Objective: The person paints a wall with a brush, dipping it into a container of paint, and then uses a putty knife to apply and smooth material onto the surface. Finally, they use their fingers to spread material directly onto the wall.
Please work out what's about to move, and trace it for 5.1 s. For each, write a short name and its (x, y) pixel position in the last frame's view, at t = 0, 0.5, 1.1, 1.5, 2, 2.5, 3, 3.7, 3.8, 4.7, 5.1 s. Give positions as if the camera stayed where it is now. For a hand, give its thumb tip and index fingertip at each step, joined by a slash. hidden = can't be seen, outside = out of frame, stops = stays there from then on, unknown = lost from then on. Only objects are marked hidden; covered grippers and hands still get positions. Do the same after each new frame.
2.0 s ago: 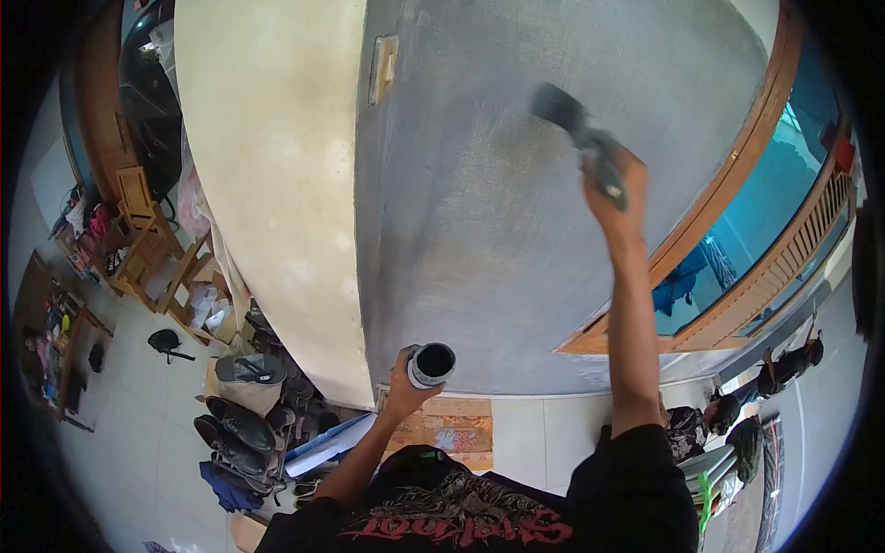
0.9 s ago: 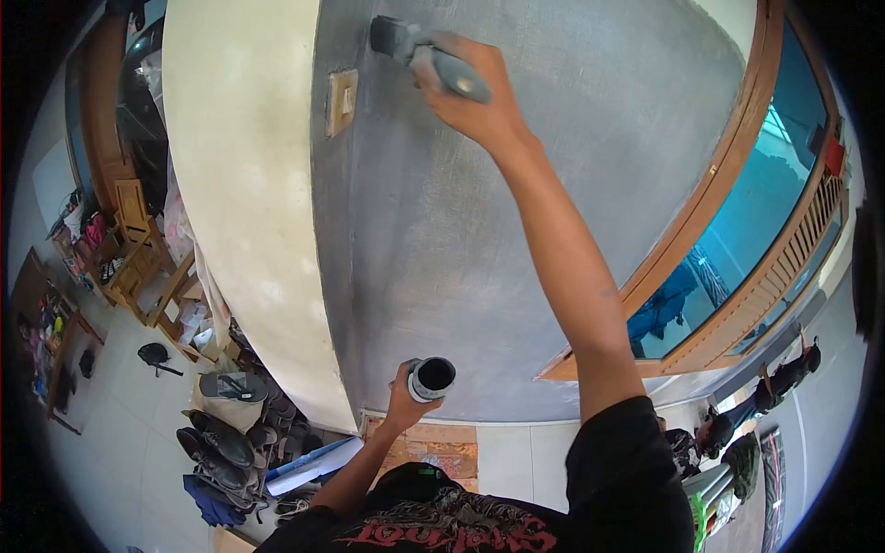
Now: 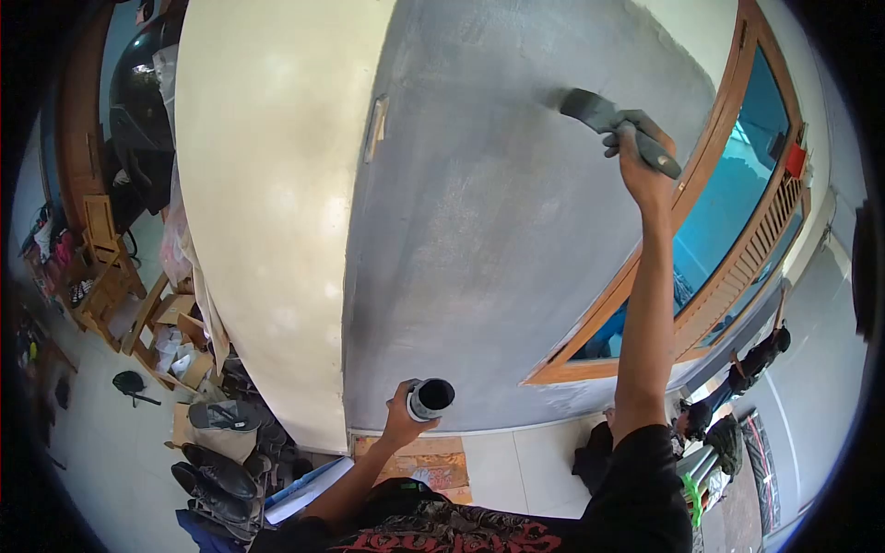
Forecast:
gray paint-covered paintbrush: (618, 127) (610, 119) (604, 84) (502, 0) (598, 16) (616, 7) outside outside outside outside outside
small gray paint cup: (430, 400) (427, 401) (422, 401) (413, 396) (406, 395) (410, 394) (404, 394) (395, 399) (398, 399) (420, 400) (428, 394)
left hand: (440, 421)/(420, 385) (436, 424)/(418, 385) (431, 424)/(414, 385) (425, 419)/(405, 380) (416, 417)/(397, 379) (423, 418)/(402, 380) (420, 415)/(395, 381) (417, 416)/(386, 385) (420, 418)/(387, 387) (442, 412)/(410, 392) (447, 405)/(416, 385)
right hand: (618, 124)/(609, 117) (611, 122)/(611, 117) (605, 88)/(602, 79) outside (600, 15)/(591, 11) outside outside outside outside outside outside

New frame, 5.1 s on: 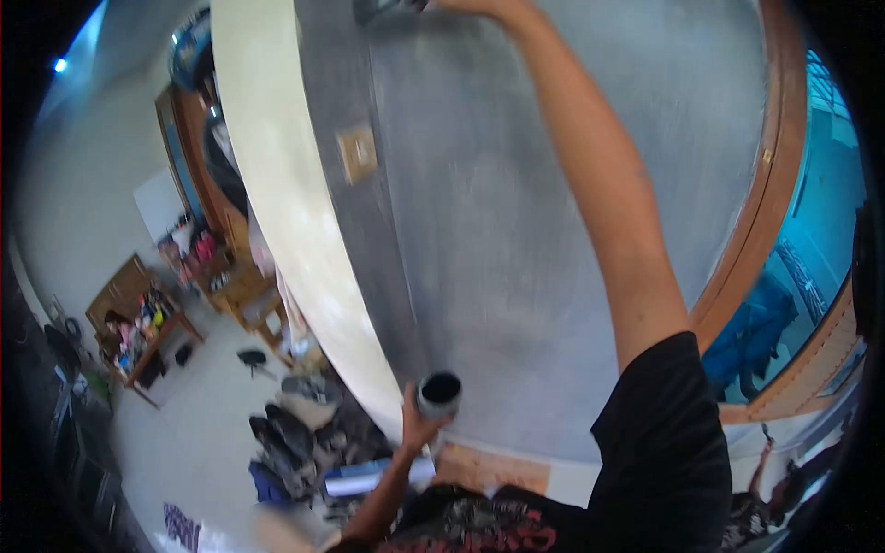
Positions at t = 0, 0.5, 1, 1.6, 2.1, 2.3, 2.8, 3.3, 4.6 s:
gray paint-covered paintbrush: (384, 6) (591, 413) (594, 454) (574, 441) (574, 448) (583, 444) (581, 456) (598, 442) (574, 438)
small gray paint cup: (438, 395) (501, 421) (530, 449) (526, 447) (538, 449) (541, 452) (545, 452) (557, 446) (553, 438)
left hand: (456, 412)/(429, 384) (512, 444)/(493, 402) (532, 475)/(522, 431) (530, 470)/(514, 425) (547, 473)/(532, 427) (549, 475)/(533, 430) (550, 478)/(539, 433) (559, 473)/(549, 434) (555, 465)/(543, 425)
right hand: outside (613, 410)/(601, 416) (589, 456)/(583, 455) (578, 455)/(577, 445) (583, 454)/(580, 446) (590, 454)/(587, 443) (588, 461)/(583, 450) (606, 437)/(608, 431) (629, 426)/(641, 400)

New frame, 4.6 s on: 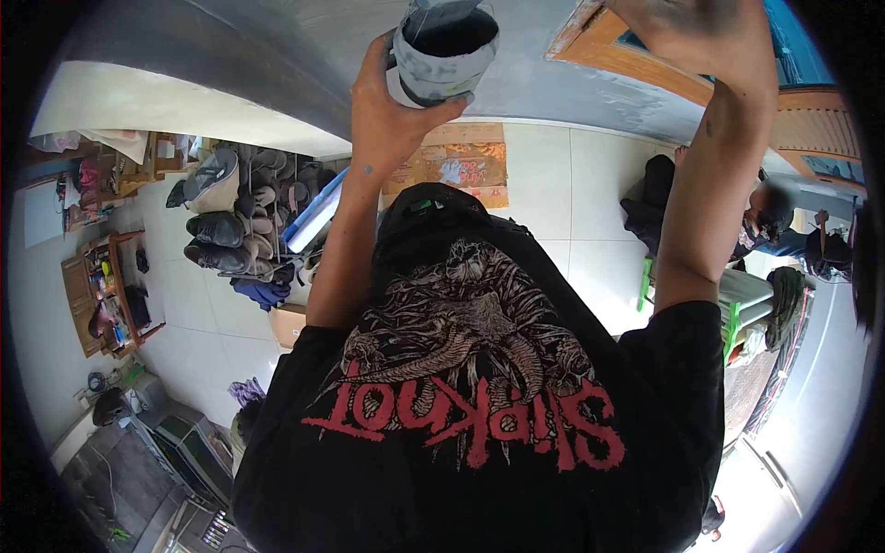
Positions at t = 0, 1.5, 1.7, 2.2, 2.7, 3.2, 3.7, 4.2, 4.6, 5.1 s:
gray paint-covered paintbrush: (445, 10) (558, 193) (569, 197) (585, 209) (583, 198) (589, 198) (602, 203) (616, 101) hidden hidden
small gray paint cup: (442, 55) (464, 112) (475, 113) (485, 114) (481, 108) (483, 105) (493, 108) (472, 84) (311, 15) hidden
left hand: (463, 102)/(415, 39) (456, 125)/(423, 77) (462, 124)/(435, 76) (462, 121)/(441, 78) (462, 117)/(440, 75) (466, 122)/(443, 73) (475, 114)/(457, 75) (477, 126)/(425, 55) (352, 48)/(283, 11) unknown
right hand: outside (588, 287)/(578, 229) (594, 305)/(592, 235) (607, 307)/(615, 245) (606, 293)/(620, 231) (614, 295)/(628, 231) (617, 293)/(638, 234) (640, 166)/(637, 106) outside unknown

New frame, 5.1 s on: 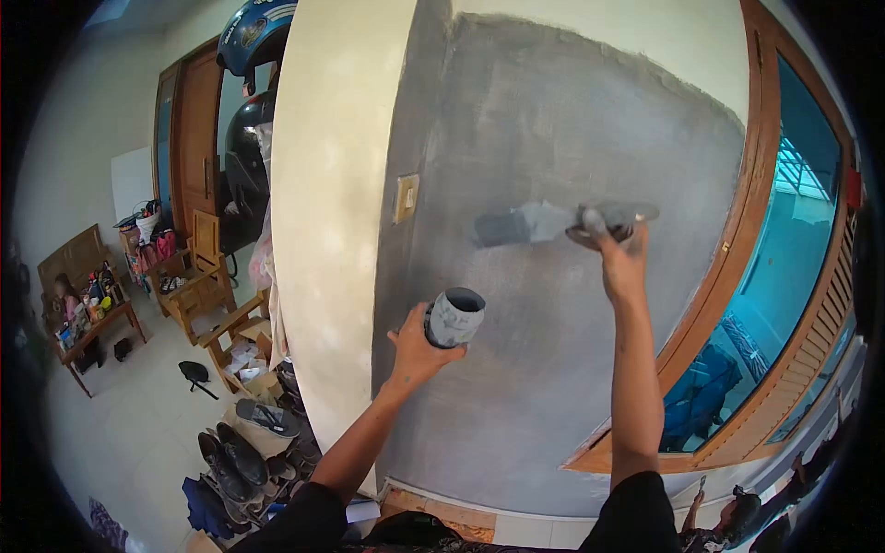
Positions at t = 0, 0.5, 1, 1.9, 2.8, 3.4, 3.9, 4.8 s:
gray paint-covered paintbrush: (560, 223) (559, 8) outside outside outside outside outside outside
small gray paint cup: (454, 318) (435, 307) (414, 330) (415, 352) (415, 359) (400, 361) (384, 364) (390, 365)
left hand: (463, 350)/(433, 309) (444, 336)/(413, 294) (425, 362)/(397, 321) (429, 384)/(393, 344) (429, 391)/(396, 350) (415, 393)/(383, 351) (397, 394)/(366, 353) (407, 398)/(374, 356)
right hand: (582, 213)/(583, 218) (590, 12)/(589, 15) outside outside outside outside outside outside

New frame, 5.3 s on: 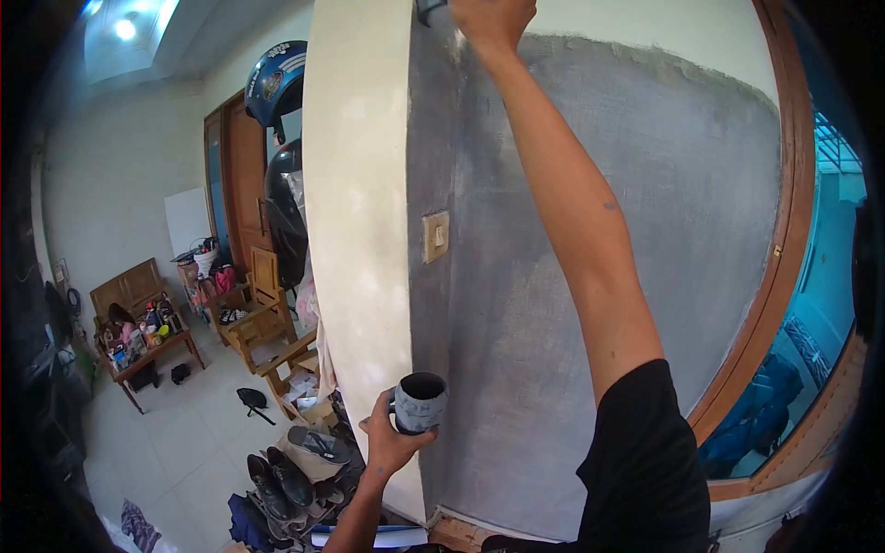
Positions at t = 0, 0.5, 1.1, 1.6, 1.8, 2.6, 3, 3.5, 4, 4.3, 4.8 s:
gray paint-covered paintbrush: (434, 8) (474, 11) (466, 11) (495, 10) (492, 16) (500, 16) outside outside outside outside outside
small gray paint cup: (419, 402) (423, 403) (421, 403) (421, 405) (419, 405) (424, 403) (424, 406) (418, 410) (423, 409) (425, 397) (460, 386)
left hand: (433, 433)/(402, 392) (441, 433)/(408, 394) (438, 433)/(405, 393) (438, 434)/(405, 395) (433, 433)/(400, 395) (440, 433)/(408, 394) (442, 437)/(409, 396) (435, 441)/(401, 399) (438, 438)/(406, 399) (442, 427)/(409, 387) (471, 416)/(445, 377)
right hand: outside outside/(496, 4) outside/(498, 0) (492, 4)/(506, 6) (495, 9)/(511, 13) (494, 9)/(509, 11) outside outside outside outside outside

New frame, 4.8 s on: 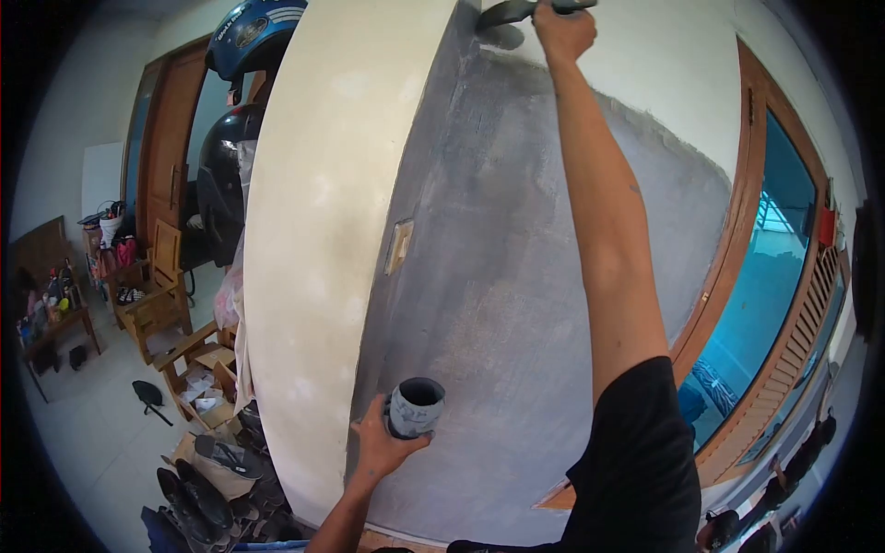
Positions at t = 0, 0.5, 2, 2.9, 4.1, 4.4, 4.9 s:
gray paint-covered paintbrush: (531, 7) (534, 22) (539, 56) (591, 26) (552, 32) (547, 31) (549, 42)
small gray paint cup: (415, 408) (406, 410) (469, 428) (460, 448) (414, 433) (411, 432) (422, 433)
left hand: (430, 438)/(396, 397) (417, 439)/(388, 399) (480, 455)/(458, 416) (473, 475)/(445, 434) (431, 463)/(399, 424) (428, 461)/(395, 423) (442, 460)/(408, 425)
right hand: outside/(558, 13) (558, 9)/(567, 21) (578, 24)/(587, 35) (586, 8)/(582, 9) (562, 28)/(573, 39) (569, 25)/(568, 32) (558, 42)/(566, 49)

